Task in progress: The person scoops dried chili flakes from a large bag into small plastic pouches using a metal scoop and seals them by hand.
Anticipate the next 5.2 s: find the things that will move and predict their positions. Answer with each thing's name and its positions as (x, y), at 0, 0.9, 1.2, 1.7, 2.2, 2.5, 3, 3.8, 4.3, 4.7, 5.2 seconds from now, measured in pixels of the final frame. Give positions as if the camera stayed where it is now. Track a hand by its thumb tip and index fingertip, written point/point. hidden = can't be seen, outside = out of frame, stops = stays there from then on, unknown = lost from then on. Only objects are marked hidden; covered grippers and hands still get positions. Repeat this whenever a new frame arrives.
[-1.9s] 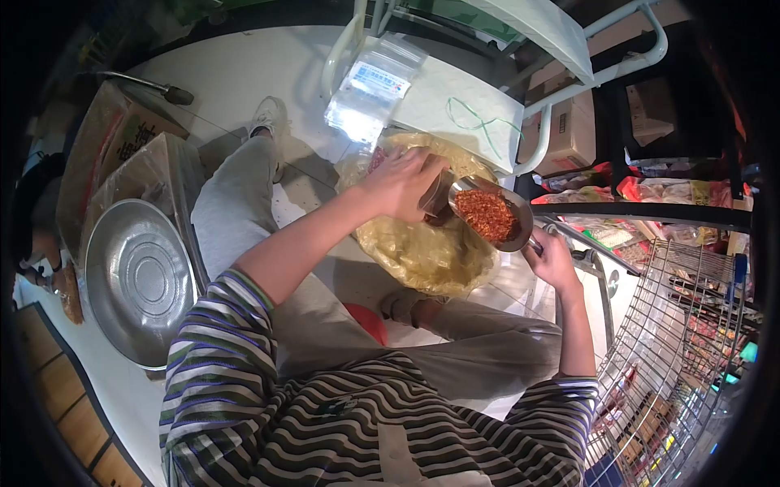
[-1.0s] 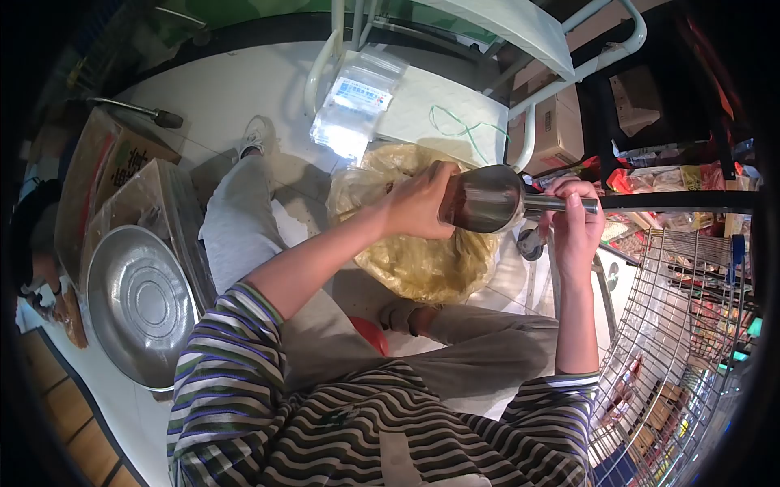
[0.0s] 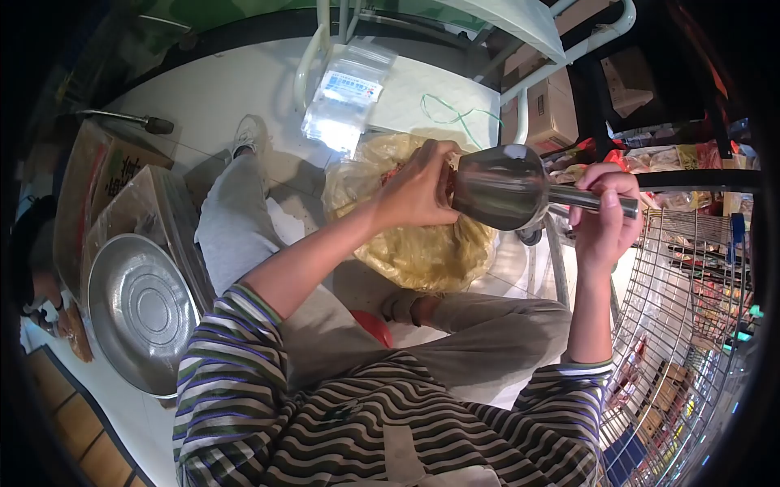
metal scoop: (508, 189) (463, 200) (420, 194) (419, 200) (401, 197) (399, 198) (433, 212) (435, 216) (455, 212) (476, 210) (472, 199)
clear plastic pouch of chili flakes: (414, 183) (412, 136) (399, 131) (394, 138) (391, 136) (399, 139) (404, 145) (401, 147) (397, 162) (386, 178) (385, 181)
left hand: (455, 207)/(456, 151) (445, 161)/(409, 104) (433, 152)/(397, 98) (420, 157)/(386, 96) (417, 157)/(386, 107) (424, 164)/(398, 113) (421, 171)/(405, 118) (409, 169)/(405, 116) (396, 186)/(409, 138) (402, 198)/(420, 156) (417, 208)/(425, 155)
right hand: (607, 188)/(597, 187) (516, 190)/(509, 191) (443, 207)/(445, 202) (428, 210)/(438, 218) (417, 211)/(419, 212) (414, 209)/(414, 210) (457, 240)/(458, 246) (458, 248)/(458, 248) (479, 244)/(484, 246) (512, 241)/(518, 241) (532, 220)/(528, 199)

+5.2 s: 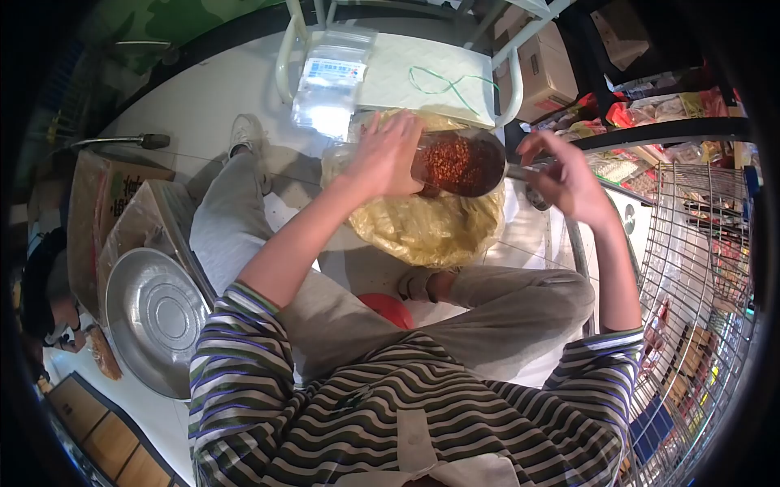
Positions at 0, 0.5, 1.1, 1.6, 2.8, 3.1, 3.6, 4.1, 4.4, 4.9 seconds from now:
metal scoop: (466, 164) (477, 142) (492, 141) (492, 142) (518, 133) (542, 133) (414, 178) stops
clear plastic pouch of chili flakes: (378, 158) (395, 159) (416, 156) (420, 156) (436, 151) (429, 137) (389, 103) (467, 160) (522, 215) (524, 203)
left hand: (415, 182)/(415, 126) (442, 183)/(428, 122) (451, 178)/(434, 120) (450, 180)/(440, 122) (451, 180)/(441, 116) (444, 162)/(427, 102) (424, 136)/(399, 79) (506, 210)/(481, 114) (566, 296)/(569, 211) (575, 282)/(571, 170)
right hand: (533, 181)/(526, 158) (560, 114)/(548, 119) (584, 113)/(572, 119) (594, 116)/(579, 119) (663, 128)/(632, 110) (653, 142)/(632, 138) (451, 197)/(448, 196) (410, 242)/(462, 129) (439, 260)/(468, 195) (504, 231)/(461, 247)

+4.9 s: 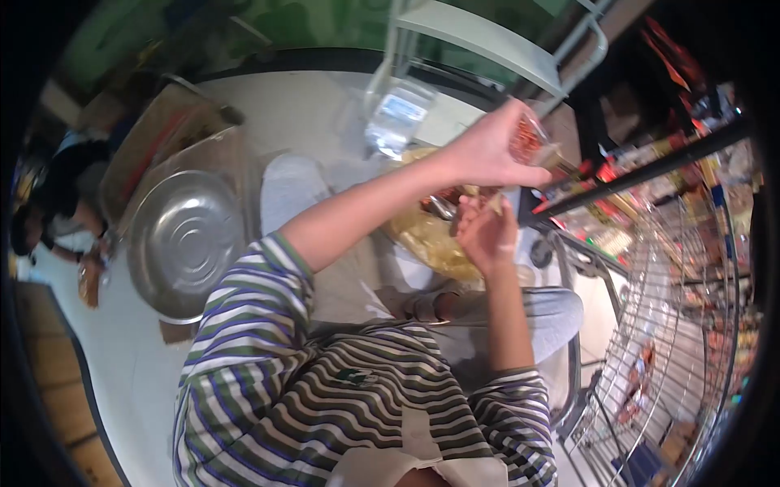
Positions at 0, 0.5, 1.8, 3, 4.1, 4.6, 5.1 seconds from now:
clear plastic pouch of chili flakes: (514, 156) (504, 154) (506, 182) (518, 165) (503, 168) (500, 166) (494, 160)
left hand: (542, 180)/(532, 126) (520, 165)/(511, 125) (498, 195)/(496, 155) (489, 197)/(491, 157) (490, 205)/(489, 163) (491, 197)/(483, 147) (489, 185)/(484, 152)
right hand: (505, 197)/(477, 198) (471, 196)/(473, 209) (494, 193)/(494, 181) (496, 185)/(514, 149) (499, 171)/(520, 133) (492, 169)/(517, 142) (487, 155)/(512, 138)

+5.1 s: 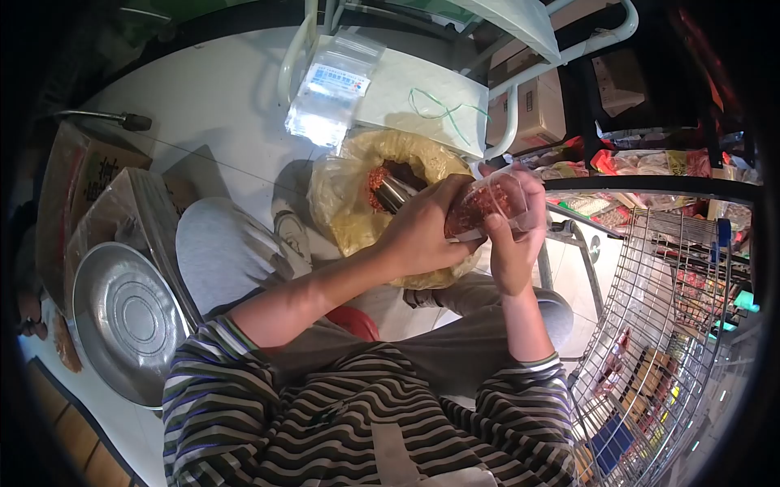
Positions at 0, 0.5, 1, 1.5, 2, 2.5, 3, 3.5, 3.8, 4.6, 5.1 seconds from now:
clear plastic pouch of chili flakes: (485, 206) (486, 206) (483, 205) (478, 209) (480, 209) (482, 213) (485, 213) (495, 217) (490, 215) (462, 211) (418, 142)
left hand: (475, 239)/(468, 181) (477, 244)/(472, 197) (467, 238)/(464, 187) (463, 235)/(461, 179) (459, 234)/(459, 180) (469, 246)/(468, 186) (478, 249)/(480, 201) (502, 238)/(505, 215) (512, 239)/(510, 193) (499, 224)/(478, 142) (449, 146)/(424, 81)
right hand: (481, 219)/(514, 169) (508, 241)/(530, 160) (512, 240)/(528, 178) (521, 240)/(507, 189) (539, 227)/(505, 187) (537, 227)/(504, 188) (559, 235)/(525, 194) (571, 198)/(556, 184) (567, 203)/(567, 206) (565, 170)/(568, 148) (452, 199)/(450, 200)

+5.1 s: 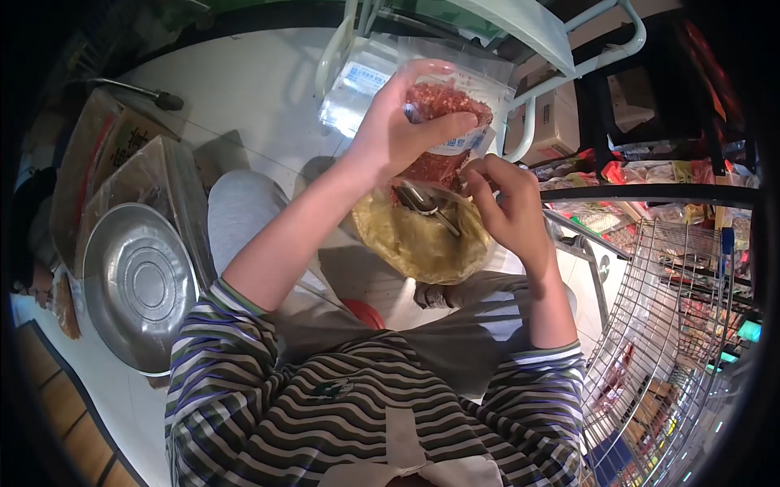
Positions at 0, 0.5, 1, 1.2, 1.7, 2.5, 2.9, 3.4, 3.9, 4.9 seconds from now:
clear plastic pouch of chili flakes: (445, 122) (458, 122) (474, 134) (474, 134) (473, 135) (488, 138) (487, 138) (486, 156) (479, 168) (460, 161)
left hand: (471, 124)/(452, 73) (472, 132)/(460, 69) (487, 159)/(480, 93) (488, 161)/(481, 94) (484, 182)/(477, 95) (443, 187)/(436, 147) (450, 186)/(441, 147) (446, 200)/(445, 170) (458, 225)/(450, 156) (462, 208)/(431, 116)
right hand: (471, 175)/(470, 178) (472, 178)/(472, 179) (437, 188)/(444, 165) (438, 188)/(444, 166) (441, 189)/(450, 170) (477, 167)/(485, 141) (482, 167)/(488, 143) (506, 164)/(515, 137) (555, 159)/(517, 122) (499, 142)/(502, 118)

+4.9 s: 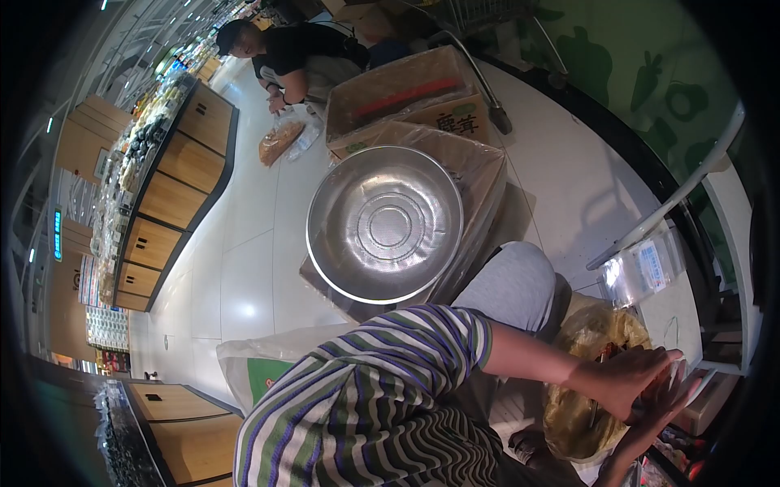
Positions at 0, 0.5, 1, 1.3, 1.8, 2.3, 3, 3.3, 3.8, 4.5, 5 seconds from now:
clear plastic pouch of chili flakes: (658, 387) (658, 390) (675, 330) (673, 337) (666, 356) (682, 377) (674, 381) (676, 379) (677, 378) (666, 404) (635, 419)
left hand: (634, 416)/(676, 349) (637, 417)/(675, 356) (675, 368)/(685, 300) (675, 367)/(685, 303) (670, 383)/(682, 320) (651, 386)/(674, 365) (647, 403)/(670, 379) (649, 402)/(674, 378) (653, 404)/(676, 375) (642, 419)/(652, 402) (648, 426)/(644, 427)
right hand: (681, 393)/(694, 377) (684, 404)/(697, 381) (624, 389)/(635, 390) (631, 390)/(632, 396) (628, 384)/(656, 373) (644, 394)/(666, 375) (637, 407)/(662, 380) (664, 414)/(679, 390) (669, 406)/(666, 406) (685, 418)/(690, 396) (686, 428)/(685, 388)

